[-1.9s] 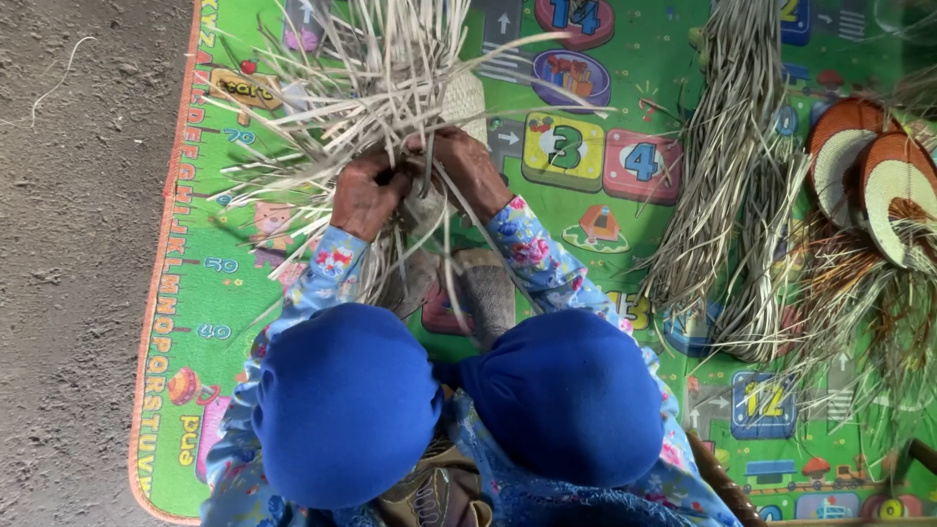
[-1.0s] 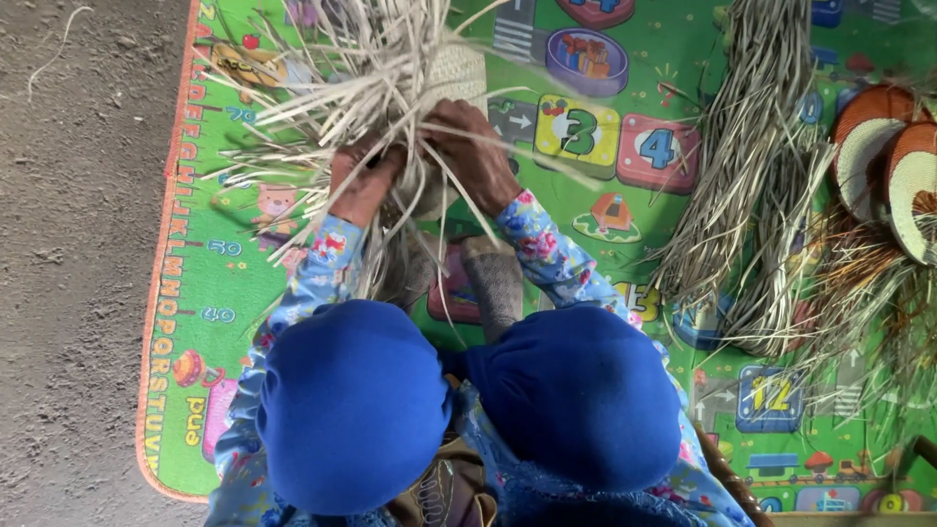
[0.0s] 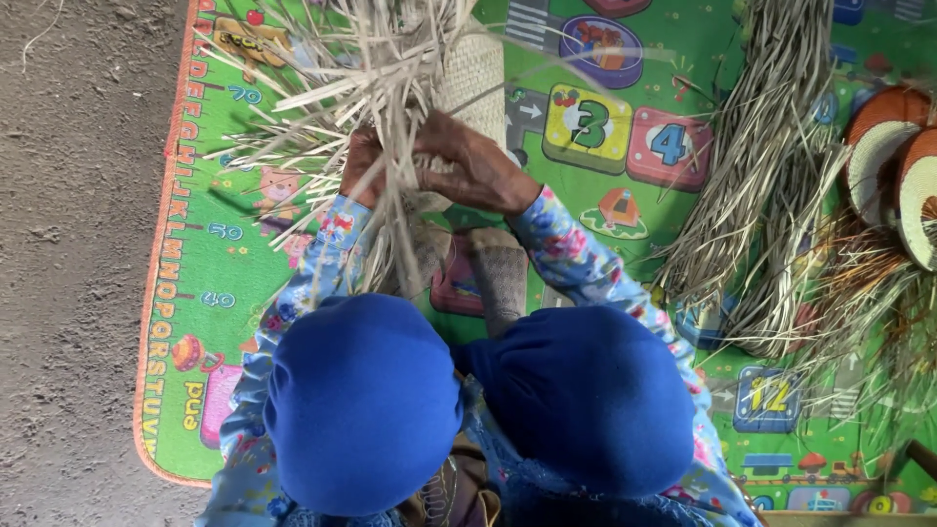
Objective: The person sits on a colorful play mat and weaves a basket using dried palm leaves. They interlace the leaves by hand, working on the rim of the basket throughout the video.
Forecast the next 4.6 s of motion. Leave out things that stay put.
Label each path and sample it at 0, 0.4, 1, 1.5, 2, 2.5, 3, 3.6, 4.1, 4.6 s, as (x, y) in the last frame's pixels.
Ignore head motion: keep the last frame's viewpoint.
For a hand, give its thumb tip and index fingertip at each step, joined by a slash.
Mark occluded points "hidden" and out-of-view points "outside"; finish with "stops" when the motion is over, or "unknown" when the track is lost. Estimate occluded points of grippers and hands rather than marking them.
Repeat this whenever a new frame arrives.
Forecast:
partly woven palm leaf basket: (432, 91) (436, 108) (438, 96) (438, 101) (439, 106) (443, 109) (444, 109) (442, 115) stops
left hand: (422, 189)/(390, 132) (430, 134)/(426, 128) (422, 132)/(430, 135) (406, 108)/(427, 104) (395, 155)/(397, 164) (397, 154)/(397, 156) (396, 138)/(401, 162) (394, 158)/(398, 185) (423, 170)/(426, 156) (401, 159)/(395, 182)
right hand: (414, 175)/(394, 154) (494, 95)/(476, 122) (418, 139)/(440, 121) (431, 160)/(424, 127) (427, 157)/(420, 134) (401, 152)/(398, 131) (404, 160)/(398, 152) (414, 184)/(401, 165) (412, 152)/(410, 136) (417, 180)/(418, 159)

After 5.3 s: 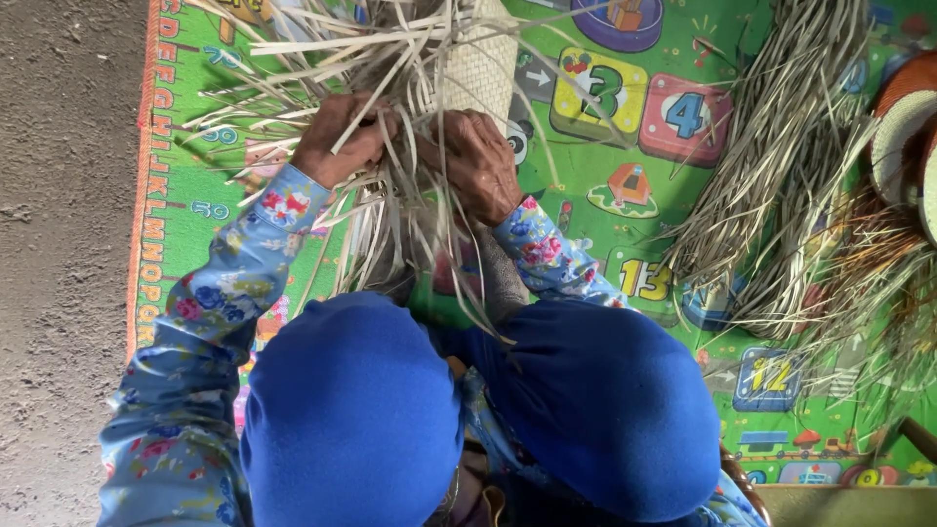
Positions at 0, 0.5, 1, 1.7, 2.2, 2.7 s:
left hand: (398, 129)/(394, 130) (412, 128)/(422, 129) (407, 125)/(412, 135) (414, 124)/(425, 114) (415, 100)/(389, 124) (342, 103)/(384, 94)
right hand: (423, 154)/(416, 135) (425, 112)/(431, 99) (434, 149)/(430, 139) (421, 110)/(424, 96) (425, 166)/(428, 114) (378, 197)/(379, 177)

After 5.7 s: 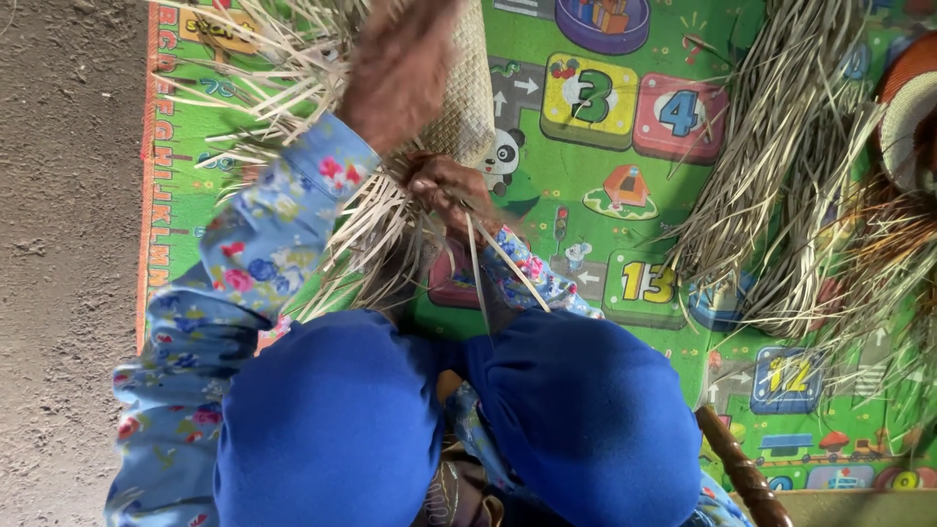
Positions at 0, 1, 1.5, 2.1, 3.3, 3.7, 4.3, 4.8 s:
partly woven palm leaf basket: (436, 91) (432, 110) (434, 106) (444, 108) (442, 97) (446, 98) (450, 97) (440, 88)
left hand: (446, 8)/outside (367, 182)/(373, 174) (387, 156)/(393, 147) (409, 166)/(414, 157) (406, 123)/(405, 125) (405, 135)/(412, 127) (421, 126)/(409, 121) (414, 106)/(432, 88)
right hand: (425, 188)/(423, 193) (583, 212)/(648, 199) (495, 138)/(473, 132) (424, 203)/(405, 178) (416, 198)/(445, 126) (426, 193)/(454, 137) (455, 178)/(445, 139) (444, 193)/(432, 149)

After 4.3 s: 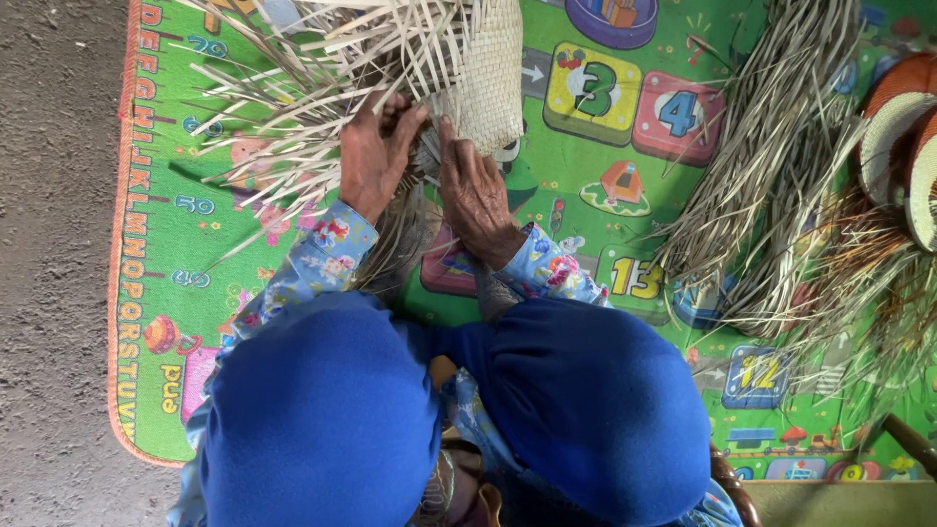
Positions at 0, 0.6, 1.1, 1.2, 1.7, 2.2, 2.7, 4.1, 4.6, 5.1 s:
partly woven palm leaf basket: (451, 79) (442, 69) (410, 57) (409, 59) (413, 94) (417, 85) (436, 61) (439, 70) stops
left hand: (421, 107)/(408, 101) (414, 86)/(433, 68) (424, 91)/(412, 83) (422, 103)/(416, 92) (433, 126)/(420, 132) (414, 111)/(401, 98) (414, 111)/(380, 35) (426, 96)/(378, 27) (422, 94)/(408, 60) (409, 74)/(410, 83)
right hand: (451, 165)/(444, 124) (440, 180)/(431, 133) (424, 88)/(419, 79) (390, 95)/(390, 91) (315, 14)/(370, 21) unknown

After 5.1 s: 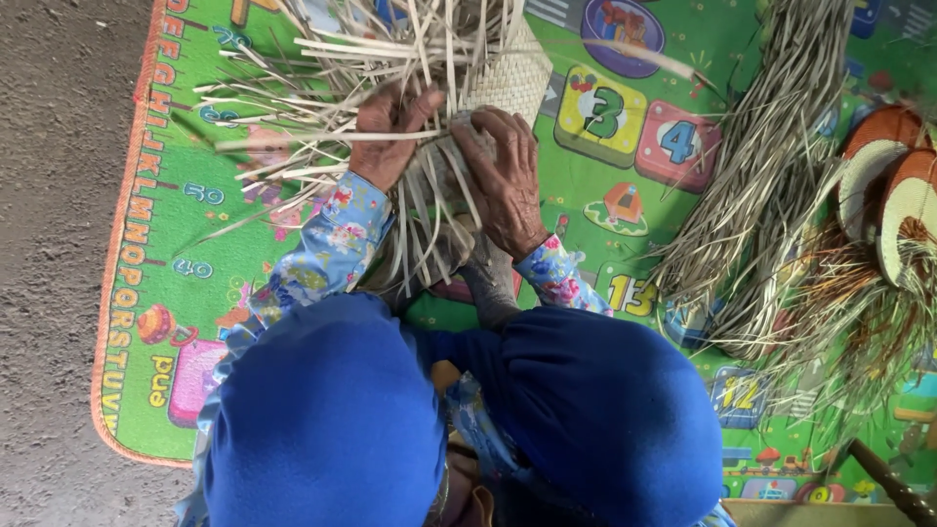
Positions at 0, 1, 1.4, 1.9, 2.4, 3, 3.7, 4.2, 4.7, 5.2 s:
left hand: (436, 94)/(434, 102) (415, 129)/(365, 147) (416, 153)/(416, 155) (433, 148)/(426, 167) (437, 118)/(430, 137) (444, 117)/(444, 132) (429, 92)/(434, 90) (449, 121)/(442, 135) (448, 132)/(449, 140) (449, 131)/(443, 145)
right hand: (456, 167)/(457, 124) (456, 162)/(448, 131) (463, 163)/(452, 135) (465, 168)/(474, 133) (512, 113)/(522, 65) (462, 108)/(466, 101) (472, 110)/(471, 120) (459, 116)/(452, 115) (451, 128)/(451, 120) (454, 128)/(459, 113)

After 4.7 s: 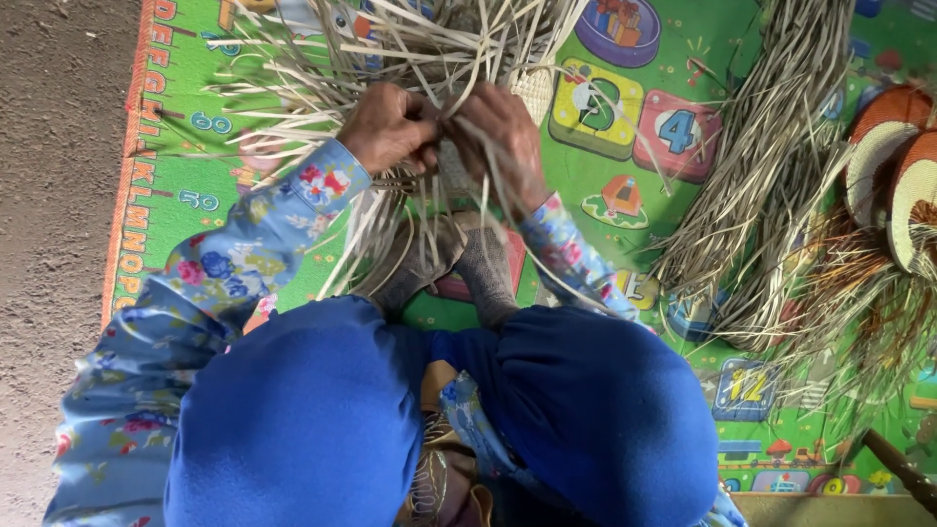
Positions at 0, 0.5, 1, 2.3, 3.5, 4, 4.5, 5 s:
partly woven palm leaf basket: (468, 95) (468, 99) (463, 108) (464, 108) (466, 50) (494, 65) (500, 72) (502, 67)
left hand: (445, 130)/(446, 138) (446, 129)/(440, 142) (442, 138)/(441, 147) (429, 124)/(439, 125) (452, 73)/(459, 64) (453, 95)/(459, 106) (466, 105)/(475, 109) (477, 109)/(489, 102)
right hand: (447, 126)/(447, 117) (450, 125)/(454, 110) (460, 154)/(466, 133) (480, 137)/(485, 116) (431, 53)/(437, 26) (470, 134)/(475, 115) (487, 93)/(483, 85) (492, 91)/(492, 85)

